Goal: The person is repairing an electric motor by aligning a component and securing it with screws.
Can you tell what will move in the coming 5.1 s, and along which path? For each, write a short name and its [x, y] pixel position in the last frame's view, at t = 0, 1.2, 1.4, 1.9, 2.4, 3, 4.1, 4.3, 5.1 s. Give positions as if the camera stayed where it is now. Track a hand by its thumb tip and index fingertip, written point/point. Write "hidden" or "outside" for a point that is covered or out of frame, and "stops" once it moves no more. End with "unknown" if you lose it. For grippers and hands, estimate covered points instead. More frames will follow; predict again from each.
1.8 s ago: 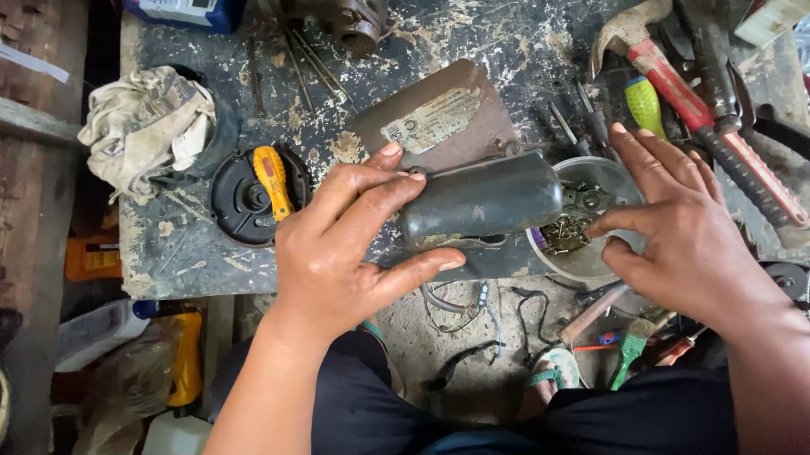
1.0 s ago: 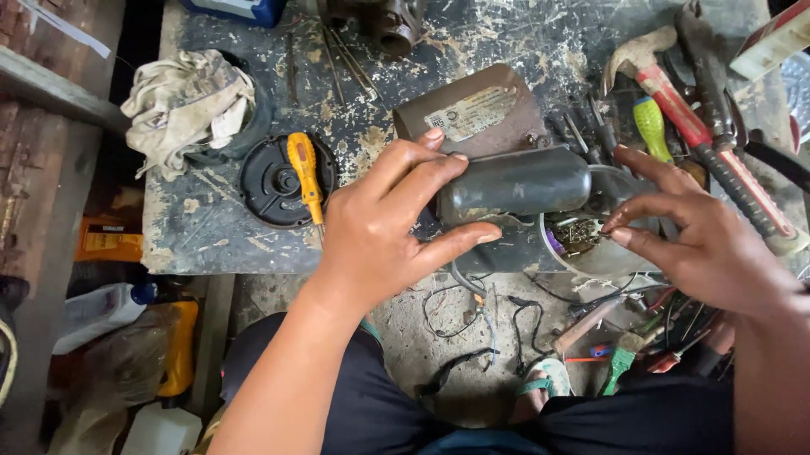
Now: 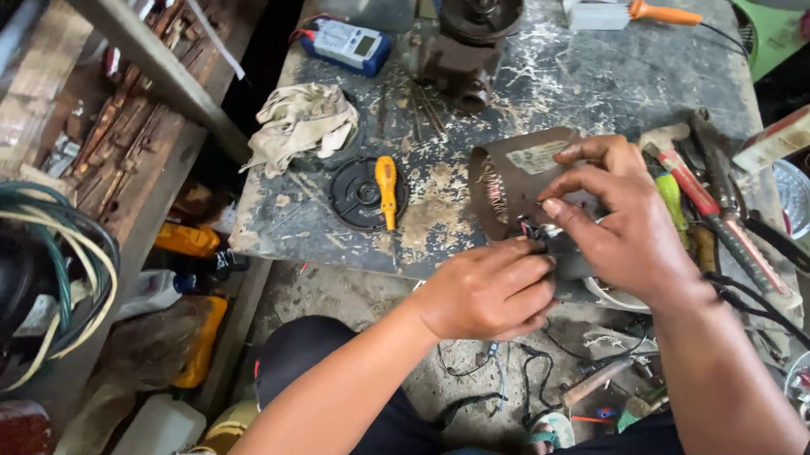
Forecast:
black capacitor cover: [564, 257] [554, 260] [557, 259] [543, 259] [529, 258] stops
small metal screw: [539, 202] [532, 195] [531, 194] [524, 194] [528, 193] [533, 196] [525, 198] stops
left hand: [549, 302]/[542, 287] [549, 297]/[531, 292] [549, 297]/[530, 292] [550, 294]/[524, 288] [508, 217]/[499, 193] [529, 205]/[515, 204] [511, 211]/[462, 133] [512, 210]/[462, 132] [512, 211]/[471, 137]
right hand: [550, 204]/[547, 196] [541, 194]/[541, 189] [540, 193]/[546, 187] [538, 195]/[530, 190] [543, 193]/[534, 186] [542, 197]/[541, 189] stops

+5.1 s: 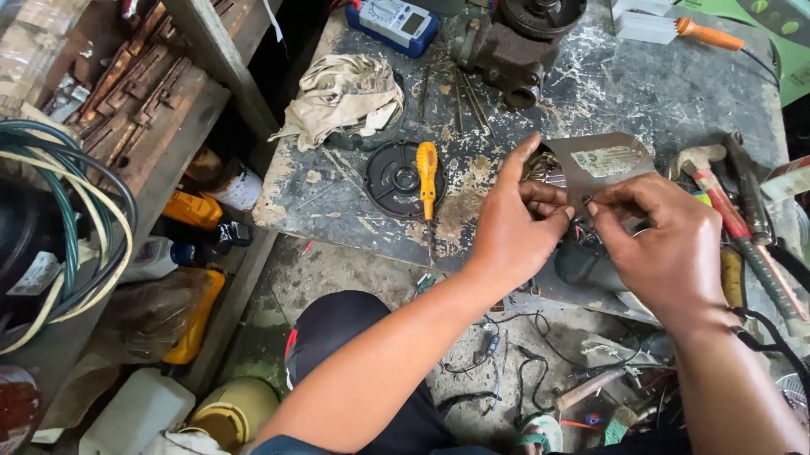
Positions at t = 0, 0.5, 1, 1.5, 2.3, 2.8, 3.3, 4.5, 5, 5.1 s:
left hand: [572, 214]/[534, 133] [570, 215]/[538, 136] [571, 216]/[539, 138] [572, 217]/[543, 137] [565, 219]/[539, 144] [558, 223]/[534, 144] [556, 220]/[534, 144] stops
right hand: [600, 205]/[599, 199] [602, 201]/[599, 195] [604, 206]/[597, 203] [603, 205]/[596, 195] [598, 206]/[596, 209] [596, 206]/[597, 221] [597, 206]/[596, 227] [591, 221]/[589, 215] [577, 220]/[580, 220] [579, 221]/[580, 224]

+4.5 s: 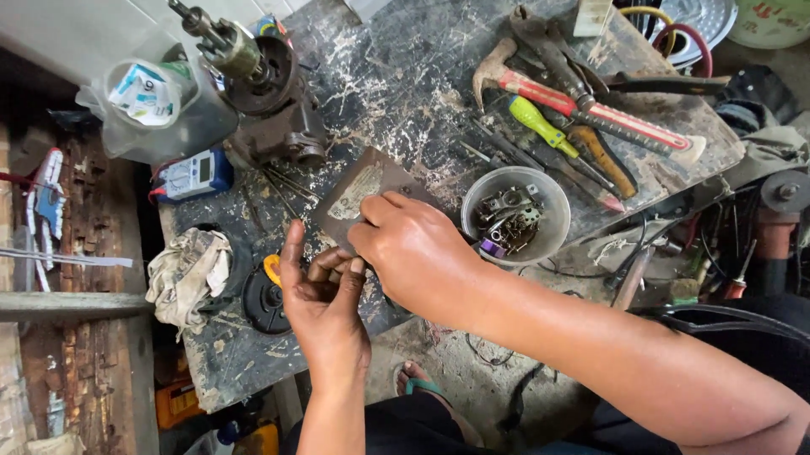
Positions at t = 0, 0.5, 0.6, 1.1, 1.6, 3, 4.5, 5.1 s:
black capacitor cover: [404, 288] [404, 288] [404, 288] [404, 288] [404, 288] [438, 274] [422, 236] [420, 237]
left hand: [357, 265]/[296, 228] [356, 263]/[293, 229] [353, 263]/[293, 228] [354, 264]/[296, 228] [359, 259]/[302, 220] [412, 274]/[407, 265] [418, 271]/[370, 244] [419, 284]/[375, 259]
right hand: [382, 247]/[372, 248] [375, 253]/[372, 256] [378, 251]/[375, 259] [374, 254]/[367, 253] [395, 210]/[398, 199] [530, 217]/[532, 210] [456, 237]/[438, 199] [463, 232]/[442, 203]

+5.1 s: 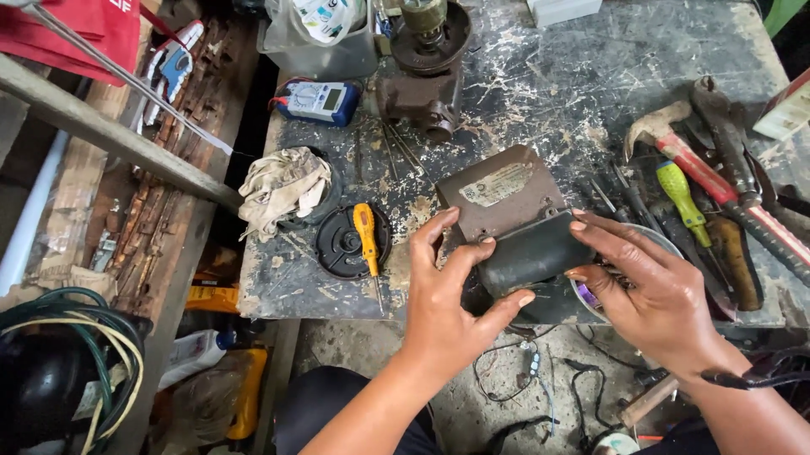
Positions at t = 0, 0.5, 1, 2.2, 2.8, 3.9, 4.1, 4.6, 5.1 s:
black capacitor cover: [534, 252] [538, 251] [543, 267] [544, 254] stops
left hand: [526, 294]/[493, 252] [533, 295]/[503, 249] [531, 299]/[526, 254] [538, 289]/[518, 238] stops
right hand: [581, 266]/[577, 230] [580, 267]/[580, 226] [682, 229]/[676, 217] [657, 269]/[616, 273] [651, 279]/[625, 293] [650, 272]/[629, 285] [645, 271]/[618, 270] [631, 284]/[626, 288] [632, 291]/[626, 281]

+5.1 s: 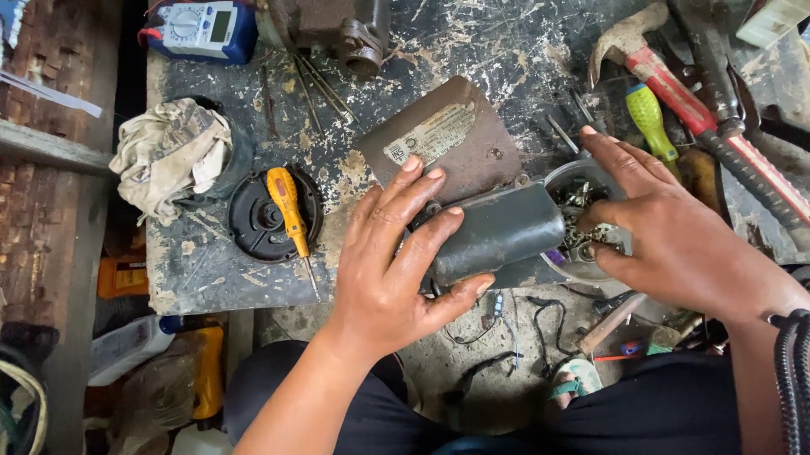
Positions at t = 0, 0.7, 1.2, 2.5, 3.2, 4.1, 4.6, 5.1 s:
black capacitor cover: [495, 233] [496, 230] [495, 232] [494, 247] [484, 257] stops
small metal screw: hidden hidden hidden [557, 168] [513, 150] [500, 160] [497, 158] [493, 164]
left hand: [491, 273]/[462, 219] [493, 275]/[461, 214] [493, 277]/[461, 216] [489, 284]/[472, 235] [481, 292]/[470, 239] stops
right hand: [597, 250]/[590, 237] [607, 246]/[590, 250] [599, 244]/[582, 239] [568, 177]/[559, 156] [528, 152]/[527, 150] [515, 165]/[510, 148] [510, 162]/[511, 150] [503, 162]/[505, 153]

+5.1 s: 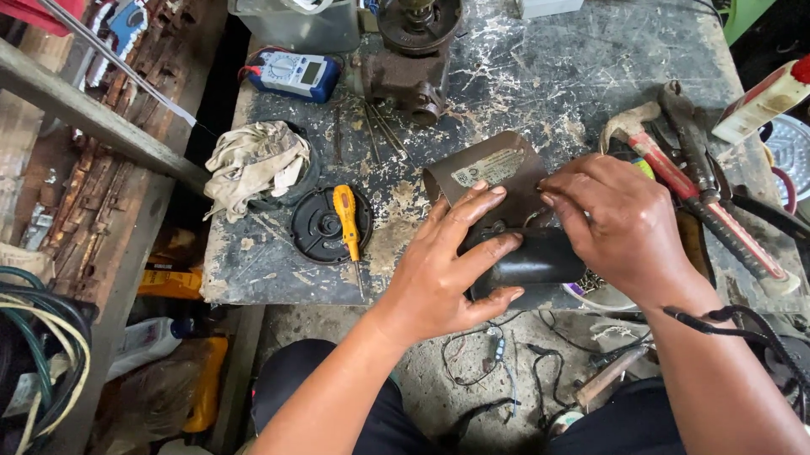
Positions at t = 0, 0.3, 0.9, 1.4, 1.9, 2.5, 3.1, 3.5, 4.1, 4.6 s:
black capacitor cover: [526, 258] [526, 258] [527, 260] [534, 251] [535, 240] [534, 234] [538, 233] [546, 228] [550, 223] [552, 224]
small metal screw: [539, 190] [544, 187] [542, 187] [573, 179] [556, 198] [549, 192] [544, 190] stops
left hand: [521, 286]/[516, 244] [520, 288]/[514, 244] [521, 286]/[517, 244] [514, 281]/[503, 237] [517, 278]/[504, 236] [521, 267]/[501, 227] [520, 247]/[521, 217] [510, 238]/[513, 223] [512, 217]/[514, 210] [518, 222]/[519, 210]
right hand: [547, 188]/[548, 183] [562, 188]/[550, 184] [563, 183]/[555, 193] [583, 190]/[585, 177] [567, 206]/[561, 197] [555, 195]/[559, 185] [553, 197]/[559, 191] [546, 193]/[555, 193] [543, 186]/[544, 179] [548, 187]/[545, 180]

